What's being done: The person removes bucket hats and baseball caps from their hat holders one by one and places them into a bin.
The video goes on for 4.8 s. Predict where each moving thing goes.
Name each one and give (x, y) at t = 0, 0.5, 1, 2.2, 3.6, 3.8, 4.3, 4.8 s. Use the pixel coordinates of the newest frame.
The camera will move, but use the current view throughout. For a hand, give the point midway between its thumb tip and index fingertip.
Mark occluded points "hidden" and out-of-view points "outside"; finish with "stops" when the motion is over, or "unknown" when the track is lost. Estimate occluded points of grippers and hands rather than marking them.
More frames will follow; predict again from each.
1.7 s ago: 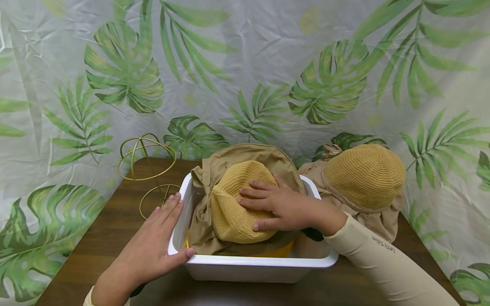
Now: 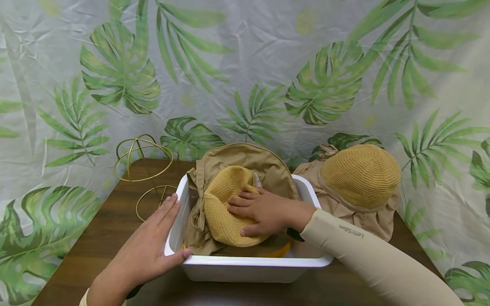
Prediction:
yellow knit bucket hat with khaki brim: (239, 201) hidden hidden hidden (239, 214) (239, 217) (233, 221) (228, 226)

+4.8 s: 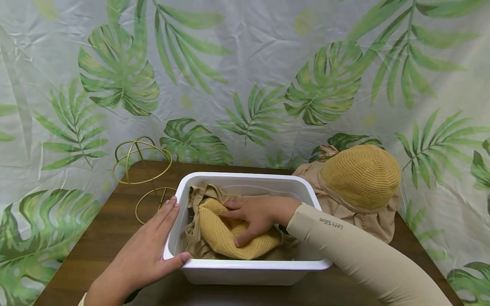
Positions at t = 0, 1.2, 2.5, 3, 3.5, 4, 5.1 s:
yellow knit bucket hat with khaki brim: (227, 228) (241, 223) stops
right hand: (230, 226) (268, 186) (357, 156) (372, 155) (373, 153) stops

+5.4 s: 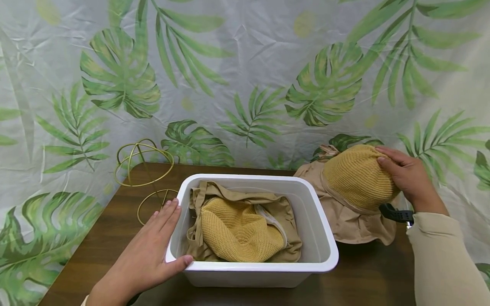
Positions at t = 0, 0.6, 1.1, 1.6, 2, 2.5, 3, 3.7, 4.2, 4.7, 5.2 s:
yellow knit bucket hat with pinkish-beige ruffled brim: (351, 193) (356, 185) (360, 176) (363, 170) (366, 171) (368, 178) (364, 183) (372, 173) (355, 165) (333, 160) (316, 157)
right hand: (379, 152) (390, 141) (397, 131) (405, 122) (411, 123) (417, 132) (405, 137) (426, 124) (402, 108) (371, 101) (352, 94)

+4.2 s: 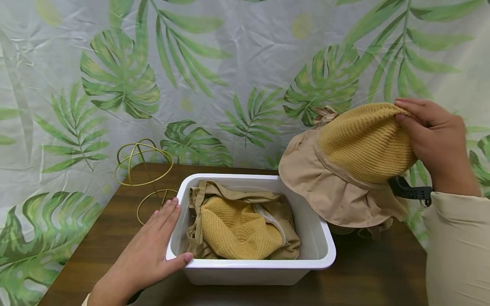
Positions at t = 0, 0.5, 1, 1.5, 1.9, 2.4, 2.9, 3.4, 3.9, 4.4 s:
yellow knit bucket hat with pinkish-beige ruffled brim: (351, 164) (330, 159) (314, 156) (283, 165) (263, 182) (254, 195) (253, 203) (251, 206) stops
right hand: (397, 109) (367, 101) (348, 95) (310, 103) (282, 119) (264, 140) (259, 164) (253, 187) (246, 199) (242, 203)

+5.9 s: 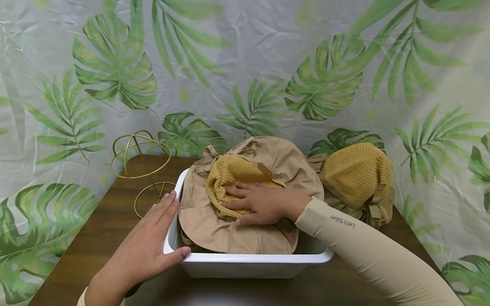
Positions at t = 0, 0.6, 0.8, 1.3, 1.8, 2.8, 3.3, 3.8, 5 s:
yellow knit bucket hat with pinkish-beige ruffled brim: (247, 197) (247, 197) (245, 201) (246, 198) (248, 200) (247, 204) (242, 209) (236, 213) (234, 220)

